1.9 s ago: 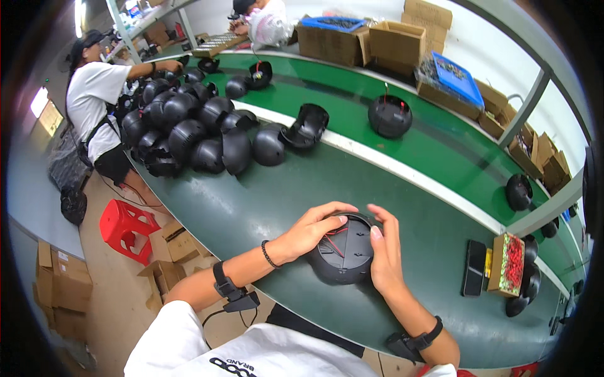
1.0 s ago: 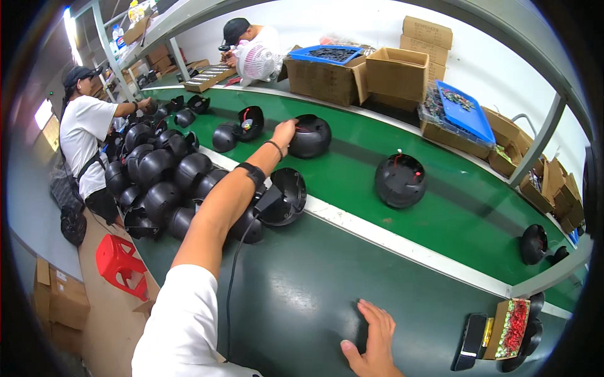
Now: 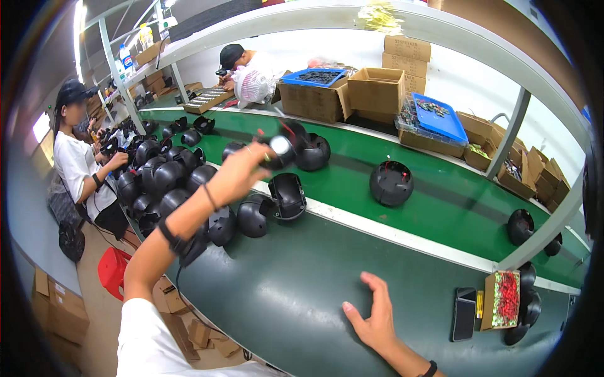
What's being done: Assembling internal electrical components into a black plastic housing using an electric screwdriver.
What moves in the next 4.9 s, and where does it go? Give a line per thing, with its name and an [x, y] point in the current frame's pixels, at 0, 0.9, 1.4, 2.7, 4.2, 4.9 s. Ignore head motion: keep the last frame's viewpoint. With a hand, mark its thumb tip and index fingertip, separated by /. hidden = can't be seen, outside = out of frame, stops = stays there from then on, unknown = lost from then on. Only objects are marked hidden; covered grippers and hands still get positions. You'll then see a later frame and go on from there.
assembled black spherical housing: [314, 152] [314, 152] [323, 153] [323, 150] [314, 204] [314, 204]
black housing half with speaker and wires: [283, 146] [314, 263] [314, 263] [314, 263] [320, 298] [319, 298]
left hand: [268, 175]/[273, 158] [250, 270]/[245, 244] [247, 254]/[232, 219] [270, 218]/[270, 200] [302, 300]/[301, 291] [300, 301]/[299, 292]
right hand: [344, 308]/[366, 277] [310, 175]/[348, 144] [316, 179]/[348, 137] [318, 166]/[345, 143] [330, 311]/[321, 272] [333, 310]/[326, 270]

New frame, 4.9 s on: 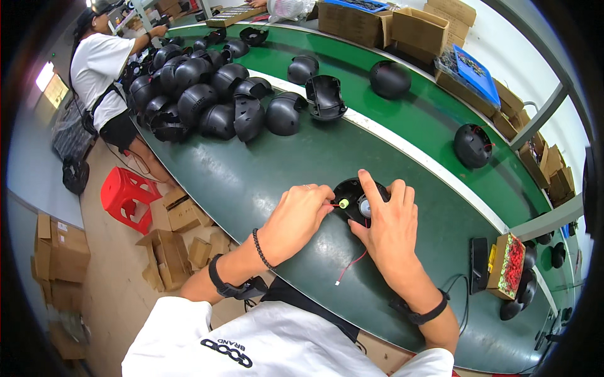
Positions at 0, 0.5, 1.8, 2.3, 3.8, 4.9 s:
black housing half with speaker and wires: [357, 202] [361, 200] [376, 189] [370, 176] [375, 191] [376, 190]
left hand: [330, 207]/[331, 197] [345, 214]/[342, 204] [369, 199]/[376, 166] [362, 174]/[355, 137] [360, 192]/[364, 152] [362, 188]/[369, 148]
right hand: [361, 225]/[364, 175] [362, 224]/[370, 169] [363, 203]/[384, 164] [372, 201]/[385, 163] [371, 190]/[384, 156] [381, 191]/[398, 158]

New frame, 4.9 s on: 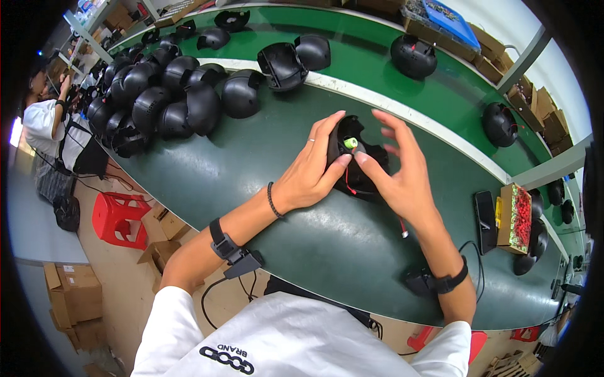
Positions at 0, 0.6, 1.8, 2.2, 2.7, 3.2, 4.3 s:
black housing half with speaker and wires: [357, 158] [346, 142] [288, 178] [293, 180] [326, 189] [328, 189] [338, 185]
black plastic cover shell: [313, 52] [313, 52] [333, 52] [356, 97] [362, 186] [362, 181] [376, 188]
left hand: [342, 156]/[341, 110] [337, 158]/[313, 106] [286, 147]/[282, 130] [307, 151]/[310, 136] [337, 163]/[344, 147] [338, 167]/[348, 146] [342, 144]/[357, 138]
right hand: [363, 157]/[377, 116] [367, 172]/[368, 170] [319, 50]/[341, 29] [374, 89]/[366, 67] [379, 178]/[365, 151] [380, 184]/[367, 155] [395, 159]/[395, 139]

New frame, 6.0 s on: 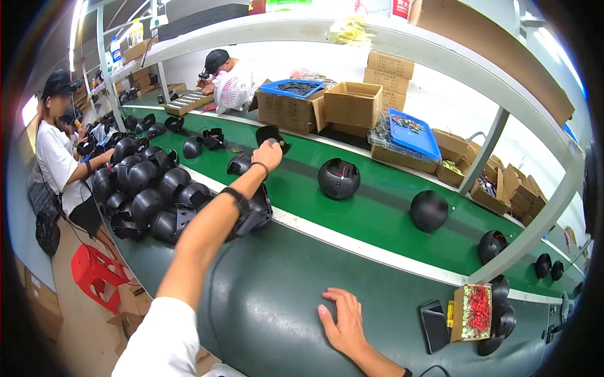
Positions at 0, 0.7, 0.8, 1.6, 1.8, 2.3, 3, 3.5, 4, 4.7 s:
black housing half with speaker and wires: [272, 139] [315, 318] [316, 318] [313, 319] [313, 318] [310, 319] [317, 312] [332, 318] [309, 284] [289, 278]
left hand: [275, 143]/[270, 145] [291, 301]/[307, 300] [290, 301]/[308, 301] [311, 318]/[296, 305] [301, 315]/[295, 303] [299, 324]/[300, 319] [297, 324]/[304, 316] [332, 310]/[345, 278] [318, 288]/[307, 244] [294, 279]/[263, 242]
right hand: [321, 310]/[327, 295] [338, 324]/[340, 287] [342, 322]/[342, 294] [309, 330]/[331, 284] [314, 327]/[337, 285] [314, 328]/[330, 285] [314, 316]/[342, 276] [322, 319]/[355, 273] [336, 296]/[338, 287] [305, 303]/[312, 301]

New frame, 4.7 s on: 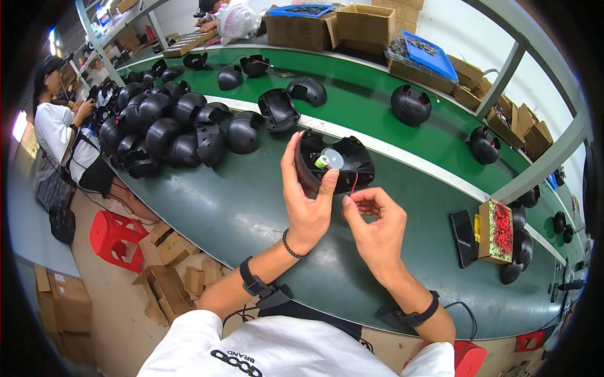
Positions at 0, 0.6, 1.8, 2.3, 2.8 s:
black housing half with speaker and wires: [334, 164] [335, 171] [317, 177] [263, 188] [269, 185]
black plastic cover shell: [307, 90] [307, 90] [307, 90] [324, 94] [311, 93]
left hand: [336, 170]/[298, 134] [349, 193]/[304, 145] [287, 167]/[296, 158] [258, 161]/[263, 153] [292, 159]/[299, 153]
right hand: [347, 199]/[353, 198] [366, 188]/[365, 182] [311, 223]/[312, 215] [311, 134]/[316, 115] [321, 110]/[337, 90]

